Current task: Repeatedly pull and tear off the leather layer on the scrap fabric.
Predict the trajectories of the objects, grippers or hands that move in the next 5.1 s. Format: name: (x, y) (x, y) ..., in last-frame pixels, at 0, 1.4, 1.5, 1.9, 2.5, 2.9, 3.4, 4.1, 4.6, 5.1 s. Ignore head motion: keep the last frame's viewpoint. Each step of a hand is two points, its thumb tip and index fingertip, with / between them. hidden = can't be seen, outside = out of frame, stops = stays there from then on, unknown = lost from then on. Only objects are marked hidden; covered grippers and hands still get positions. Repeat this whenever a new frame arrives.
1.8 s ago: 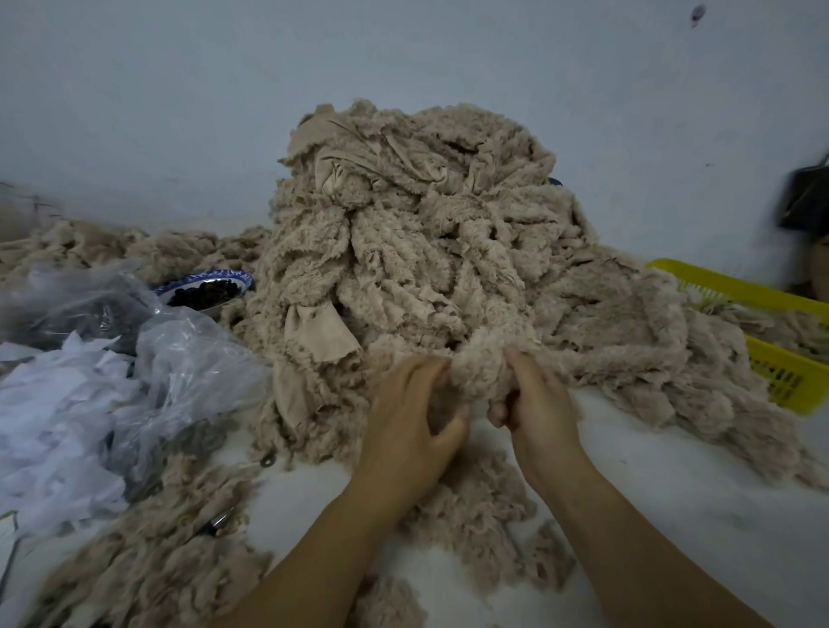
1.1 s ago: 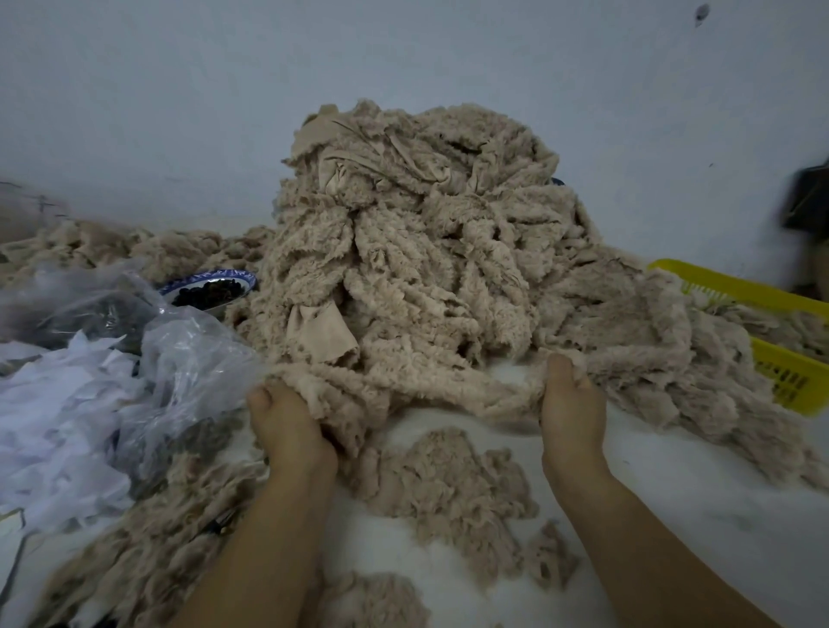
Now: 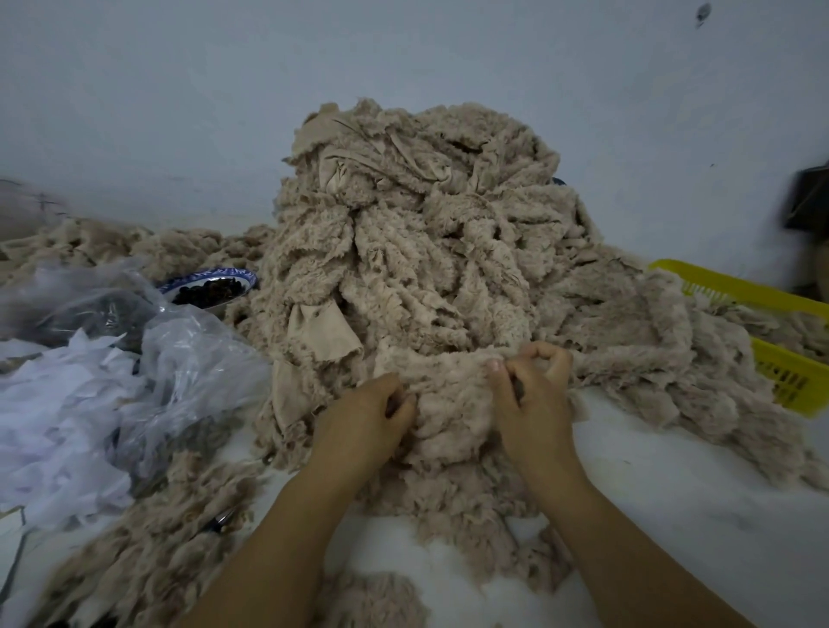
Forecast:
beige furry scrap fabric: (449, 399) (447, 400) (444, 401) (463, 401) (443, 419) (438, 411) (432, 404) (446, 410) (439, 398) (441, 384)
left hand: (413, 391)/(394, 411) (341, 366)/(360, 372) (338, 361)/(358, 366) (376, 371)/(365, 428) (405, 373)/(469, 411) (385, 377)/(398, 373) (360, 367)/(381, 362) (431, 434)/(450, 453) (411, 394)/(424, 374) (409, 388)/(422, 347)
right hand: (495, 359)/(503, 395) (557, 360)/(556, 385) (536, 364)/(544, 395) (547, 351)/(523, 346) (445, 407)/(437, 436) (481, 381)/(501, 433) (509, 368)/(513, 412) (463, 388)/(465, 417) (552, 368)/(547, 374) (488, 359)/(482, 351)

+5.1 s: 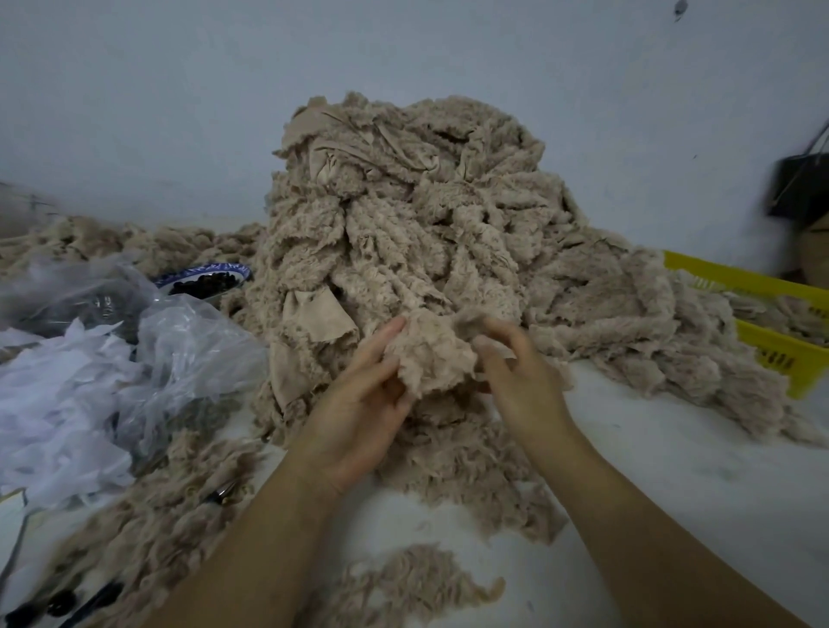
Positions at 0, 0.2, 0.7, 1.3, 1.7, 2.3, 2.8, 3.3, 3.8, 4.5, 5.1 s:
beige furry scrap fabric: (434, 355) (436, 358) (389, 384) (433, 379) (408, 377) (440, 361) (414, 383) (413, 376) (425, 372) (399, 403) (436, 375)
left hand: (403, 357)/(414, 319) (420, 370)/(422, 323) (391, 369)/(381, 372) (442, 357)/(443, 360) (372, 330)/(390, 352) (434, 357)/(440, 335) (369, 380)/(379, 390) (383, 368)/(393, 370) (435, 388)/(428, 395) (359, 373)/(373, 355) (367, 375)/(398, 369)
right hand: (479, 330)/(474, 324) (464, 342)/(451, 335) (421, 389)/(405, 340) (464, 351)/(448, 350) (534, 317)/(507, 353) (436, 368)/(435, 373) (438, 375)/(428, 393) (417, 424)/(437, 431) (434, 378)/(421, 343) (430, 393)/(437, 406) (513, 334)/(519, 366)

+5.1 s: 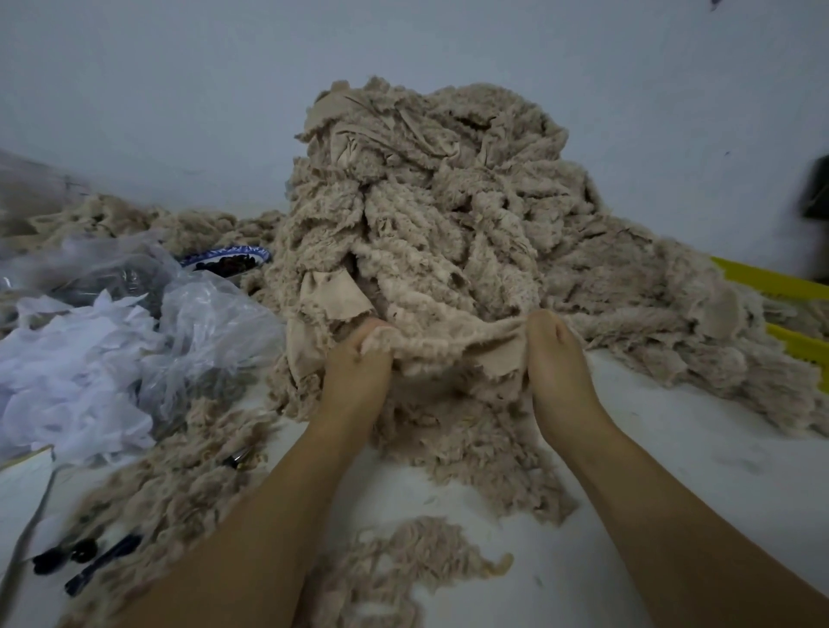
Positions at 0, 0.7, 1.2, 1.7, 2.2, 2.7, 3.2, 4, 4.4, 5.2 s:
beige furry scrap fabric: (451, 352) (418, 349) (436, 340) (451, 359) (402, 364) (478, 369) (429, 369) (447, 380) (440, 377) (470, 377)
left hand: (382, 351)/(413, 345) (403, 329)/(424, 329) (296, 332)/(306, 326) (414, 329)/(428, 373) (378, 321)/(405, 324) (375, 301)/(419, 313) (389, 318)/(410, 328) (461, 353)/(465, 352) (421, 331)/(448, 344) (480, 360)/(476, 367)
right hand: (530, 315)/(535, 346) (434, 359)/(444, 354) (553, 329)/(547, 350) (489, 337)/(478, 365) (424, 387)/(451, 409) (517, 326)/(506, 342) (470, 351)/(469, 366) (456, 332)/(444, 338) (481, 346)/(494, 362) (491, 308)/(468, 345)

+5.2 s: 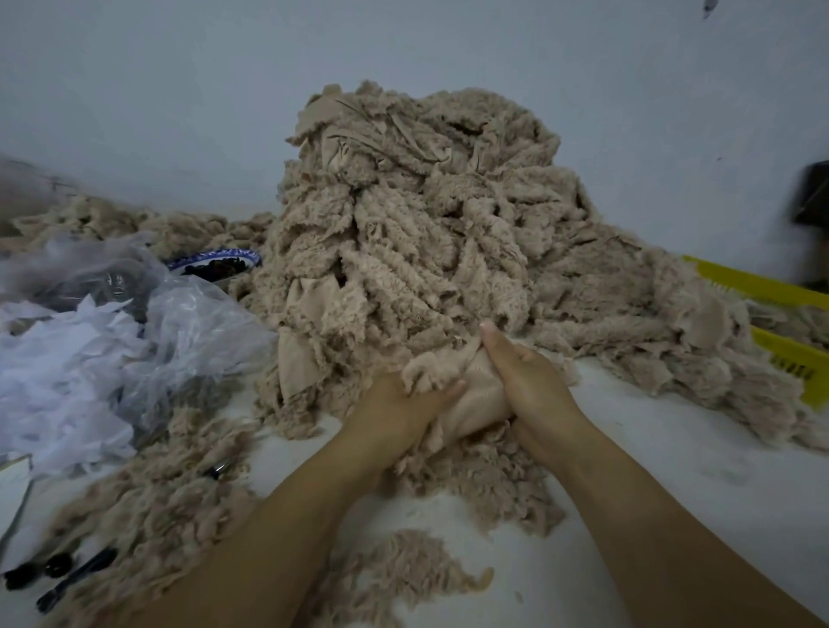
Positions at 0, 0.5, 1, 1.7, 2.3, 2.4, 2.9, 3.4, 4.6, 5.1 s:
beige furry scrap fabric: (456, 388) (404, 377) (357, 365) (430, 383) (427, 381) (432, 383) (459, 356) (421, 365) (413, 360) (434, 385)
left hand: (465, 372)/(462, 378) (383, 321)/(400, 333) (328, 310)/(357, 308) (442, 335)/(462, 361) (424, 374)/(417, 388) (426, 364)/(419, 379) (388, 364)/(385, 371) (410, 362)/(412, 391) (389, 339)/(414, 343) (411, 339)/(438, 355)
right hand: (478, 319)/(455, 355) (512, 307)/(512, 368) (521, 324)/(528, 353) (403, 388)/(406, 372) (412, 394)/(424, 401) (425, 387)/(453, 405) (554, 325)/(531, 329) (420, 379)/(423, 354) (478, 320)/(437, 330) (453, 336)/(455, 372)

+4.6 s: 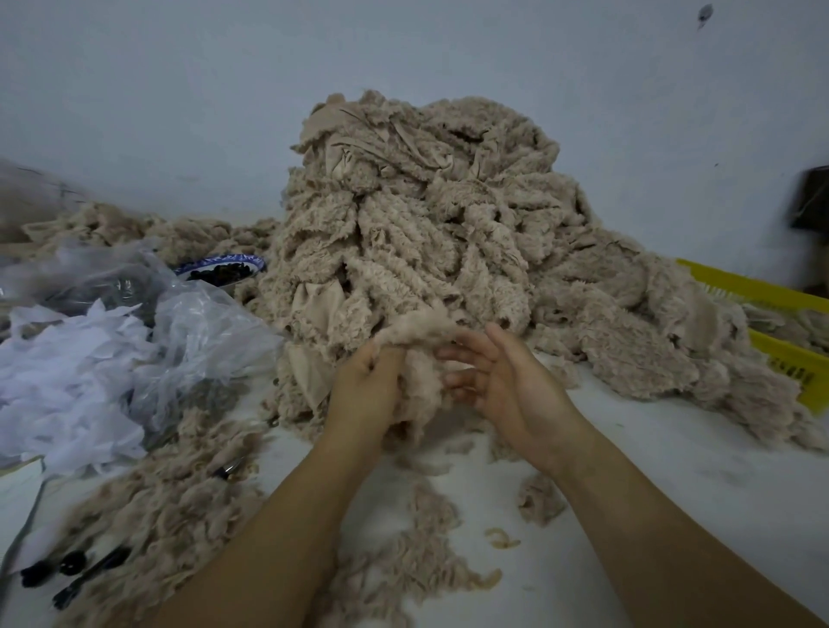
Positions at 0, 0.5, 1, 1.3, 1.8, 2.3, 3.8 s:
beige furry scrap fabric: (417, 363) (438, 387) (455, 380) (434, 377) (405, 379) (409, 376) (477, 359)
left hand: (393, 342)/(419, 346) (415, 342)/(442, 358) (419, 326)/(461, 347) (403, 338)/(431, 341) (370, 339)/(391, 328) (376, 325)/(397, 329) (417, 347)/(408, 382)
right hand: (480, 324)/(440, 334) (456, 340)/(458, 375) (488, 316)/(457, 331) (473, 328)/(462, 382) (526, 311)/(497, 365) (506, 310)/(477, 361) (562, 325)/(544, 327)

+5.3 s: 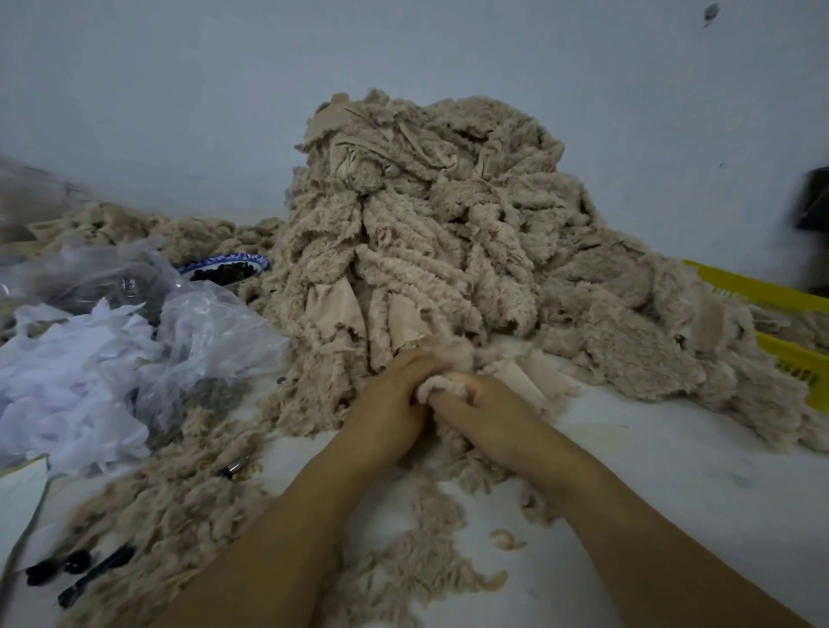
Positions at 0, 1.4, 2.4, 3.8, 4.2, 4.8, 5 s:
beige furry scrap fabric: (447, 382) (478, 347) (550, 340) (450, 353) (547, 403) (490, 372) (480, 362)
left hand: (422, 390)/(451, 361) (471, 372)/(458, 357) (545, 375)/(544, 362) (429, 343)/(426, 352) (555, 362)/(568, 391) (486, 286)/(501, 306) (482, 283)/(466, 262)
right hand: (424, 390)/(413, 401) (517, 305)/(495, 361) (565, 338)/(549, 350) (486, 329)/(474, 344) (501, 324)/(479, 345) (498, 342)/(505, 369) (486, 356)/(491, 366)

